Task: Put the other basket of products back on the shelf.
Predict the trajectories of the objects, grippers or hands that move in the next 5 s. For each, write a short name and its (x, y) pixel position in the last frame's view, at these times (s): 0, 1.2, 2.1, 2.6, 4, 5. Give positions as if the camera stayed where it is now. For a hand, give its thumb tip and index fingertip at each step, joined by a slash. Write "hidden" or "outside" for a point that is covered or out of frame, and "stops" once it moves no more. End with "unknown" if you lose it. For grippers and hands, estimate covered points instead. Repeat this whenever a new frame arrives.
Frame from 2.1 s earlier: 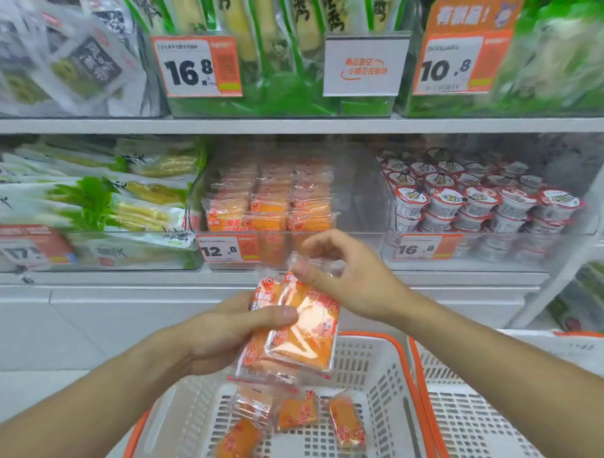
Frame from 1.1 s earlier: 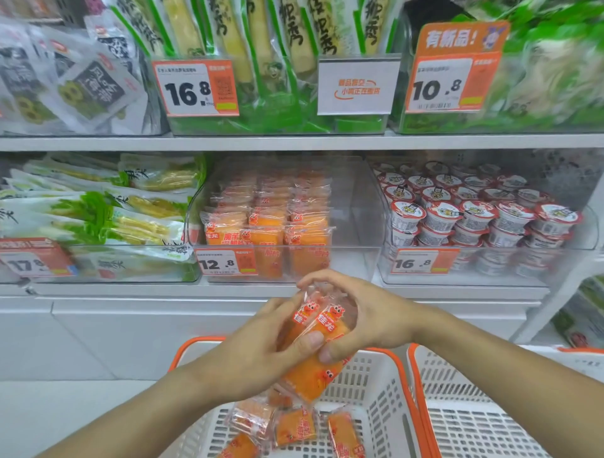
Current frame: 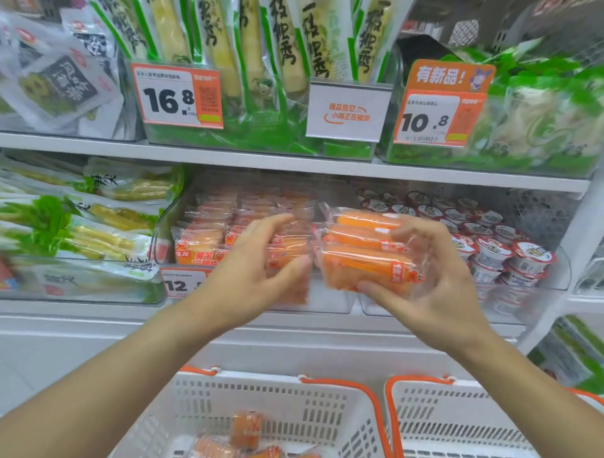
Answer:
stack of orange snack packets: (368, 250) (326, 222) (327, 206) (327, 222) stops
left hand: (313, 263)/(299, 213) (308, 256)/(296, 221) (308, 250)/(297, 215) (309, 253)/(290, 225) outside outside
right hand: (360, 285)/(390, 236) (325, 244)/(311, 216) (319, 222)/(315, 192) (320, 282)/(315, 274) outside outside/(246, 457)

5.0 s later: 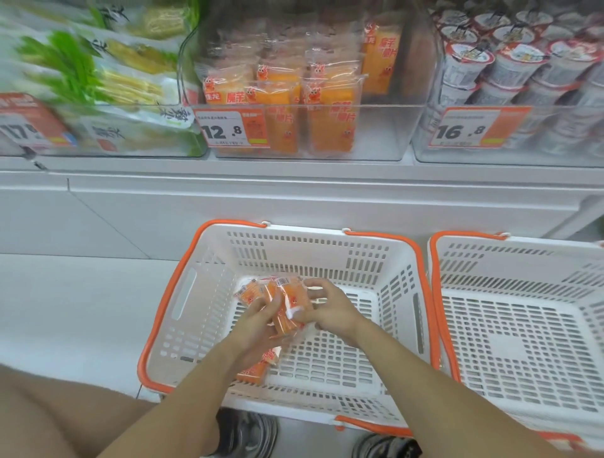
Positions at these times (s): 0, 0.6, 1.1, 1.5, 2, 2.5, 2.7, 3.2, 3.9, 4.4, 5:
orange snack packet: (293, 300) (281, 294) (289, 290) (309, 319) (264, 334) (248, 312) (257, 303) (303, 221) (333, 179) (410, 78) (401, 18)
orange snack packet: (276, 307) (274, 285) (280, 294) (302, 322) (261, 340) (246, 318) (256, 310) (302, 237) (330, 179) (409, 59) outside
orange snack packet: (291, 278) (291, 278) (291, 278) (291, 278) (286, 289) (303, 280) (306, 269) (341, 235) (343, 178) (411, 100) (398, 36)
left hand: (284, 293)/(290, 297) (277, 279)/(291, 283) (278, 279)/(295, 285) (299, 318)/(278, 276) (276, 334)/(265, 346) (257, 309)/(245, 311) (267, 300)/(264, 305) (309, 220)/(325, 246) (356, 175)/(347, 164) (377, 44)/(378, 57) (350, 76)/(347, 51)
right hand: (293, 318)/(297, 288) (295, 297)/(284, 277) (295, 304)/(303, 294) (319, 319)/(308, 295) (296, 295)/(305, 297) (311, 280)/(309, 279) (322, 270)/(313, 264) (349, 209)/(341, 175) (374, 185)/(354, 105) (418, 126)/(447, 46) (402, 68)/outside

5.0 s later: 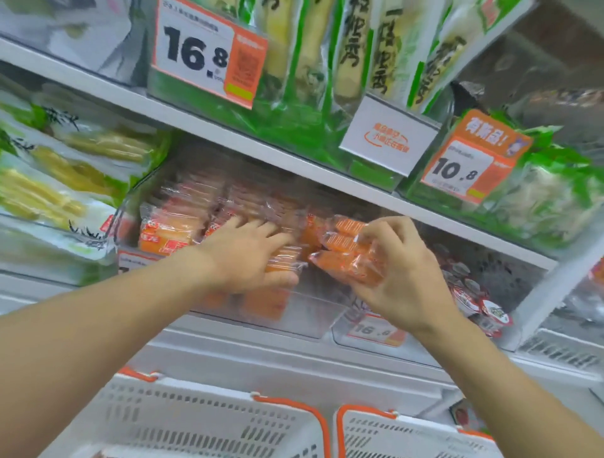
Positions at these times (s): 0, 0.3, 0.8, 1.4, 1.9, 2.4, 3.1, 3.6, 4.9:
orange snack packet: (345, 246) (326, 255) (322, 233) (314, 236) (315, 251) hidden hidden hidden hidden
orange snack packet: (351, 229) (325, 249) (320, 230) (313, 232) (314, 247) hidden hidden hidden hidden
orange snack packet: (345, 265) (325, 264) (322, 242) (316, 242) (315, 261) stops
left hand: (301, 275)/(295, 237) (297, 273)/(292, 237) (297, 272)/(294, 236) (297, 271)/(294, 236) (298, 275)/(293, 238) (304, 278)/(306, 278) outside outside outside
right hand: (341, 280)/(358, 240) (315, 277)/(325, 241) (318, 263)/(325, 214) (307, 263)/(308, 216) (312, 267)/(324, 216) (283, 407)/(276, 394) outside outside outside

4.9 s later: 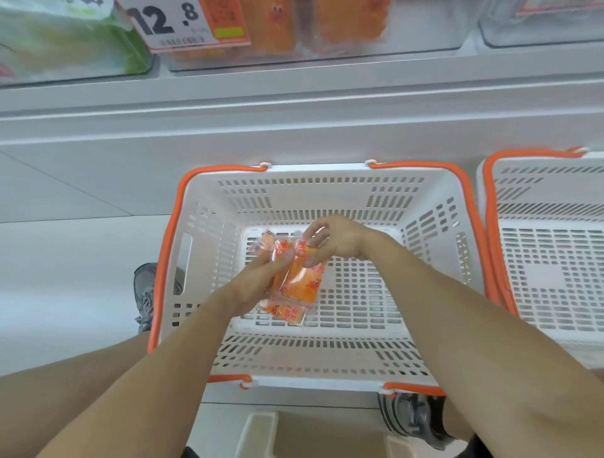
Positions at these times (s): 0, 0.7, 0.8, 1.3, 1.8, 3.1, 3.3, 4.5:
orange snack packet: (304, 277) (351, 282) (354, 285) (338, 238) (436, 156) outside outside outside
orange snack packet: (279, 264) (355, 265) (357, 268) (337, 231) (439, 145) outside outside hidden
orange snack packet: (286, 311) (289, 307) (287, 311) (324, 235) (469, 140) outside outside hidden
orange snack packet: (265, 244) (265, 244) (265, 244) (265, 244) (265, 244) (265, 244) (265, 244) (282, 249)
left hand: (297, 250)/(301, 255) (282, 318)/(287, 289) (283, 323)/(284, 299) (322, 202)/(340, 222) (482, 156)/(449, 130) outside outside (282, 252)/(275, 252)
right hand: (304, 264)/(305, 238) (349, 268)/(350, 266) (351, 270)/(350, 270) (345, 232)/(336, 214) (506, 170)/(443, 34) outside outside (289, 240)/(292, 264)

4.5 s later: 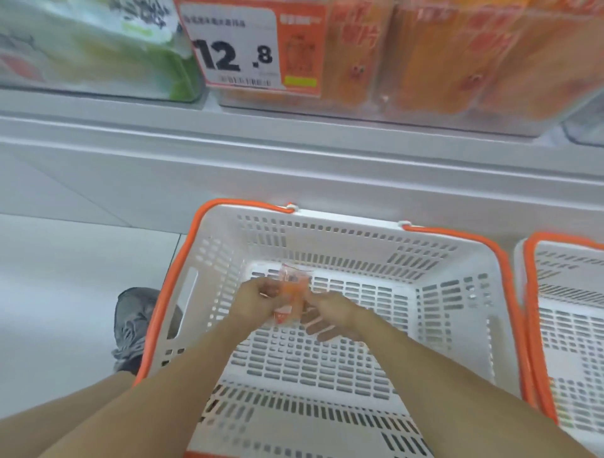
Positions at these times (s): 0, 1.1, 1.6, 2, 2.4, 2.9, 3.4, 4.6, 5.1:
orange snack packet: (292, 295) outside outside outside outside outside outside hidden (342, 35)
left hand: (291, 298)/(283, 296) outside outside outside outside outside outside outside outside

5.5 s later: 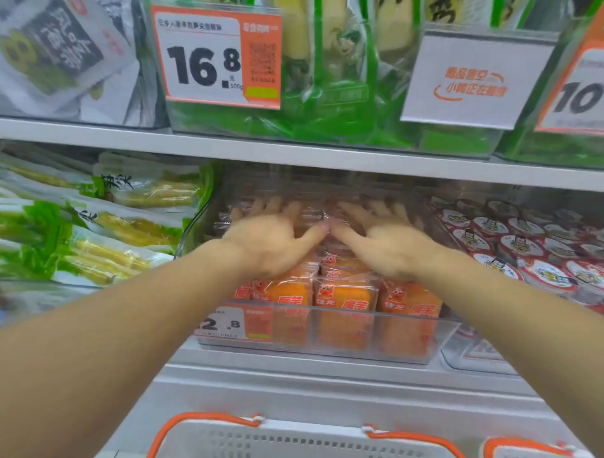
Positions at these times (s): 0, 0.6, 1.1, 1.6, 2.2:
left hand: (328, 222)/(305, 211) (323, 240)/(307, 219) (322, 233)/(304, 213) (317, 224)/(297, 201) (320, 284)/(313, 244)
right hand: (330, 222)/(338, 201) (319, 211)/(326, 196) (333, 242)/(334, 216) (332, 254)/(335, 219) (360, 298)/(347, 261)

